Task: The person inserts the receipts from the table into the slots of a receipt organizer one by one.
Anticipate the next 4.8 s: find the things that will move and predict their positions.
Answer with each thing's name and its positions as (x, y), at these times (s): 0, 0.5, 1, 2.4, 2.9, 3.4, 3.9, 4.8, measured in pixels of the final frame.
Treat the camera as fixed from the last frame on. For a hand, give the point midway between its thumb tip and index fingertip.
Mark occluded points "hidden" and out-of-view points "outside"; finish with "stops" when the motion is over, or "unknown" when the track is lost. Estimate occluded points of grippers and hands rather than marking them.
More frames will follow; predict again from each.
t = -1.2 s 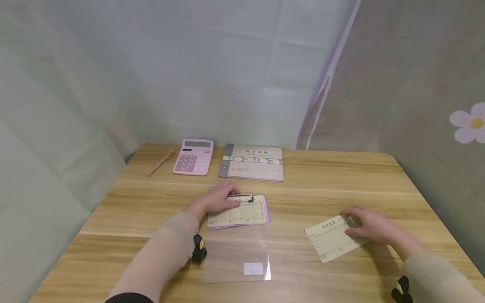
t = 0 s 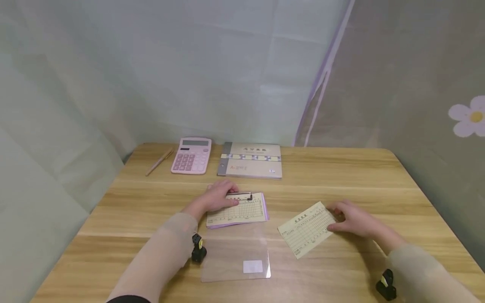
pale yellow paper receipt: (308, 229) (302, 229) (302, 225) (285, 205) (253, 223) (242, 221) stops
right hand: (319, 219) (310, 215) (310, 212) (290, 194) (262, 211) (255, 214) (254, 216) (252, 210)

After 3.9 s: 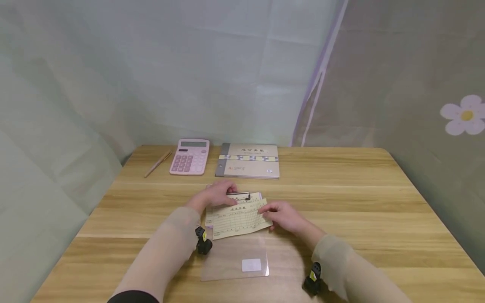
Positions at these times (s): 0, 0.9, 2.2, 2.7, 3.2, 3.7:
pale yellow paper receipt: (240, 220) (238, 219) (235, 216) (233, 210) stops
right hand: (252, 215) (250, 209) (242, 209) (242, 206) unknown

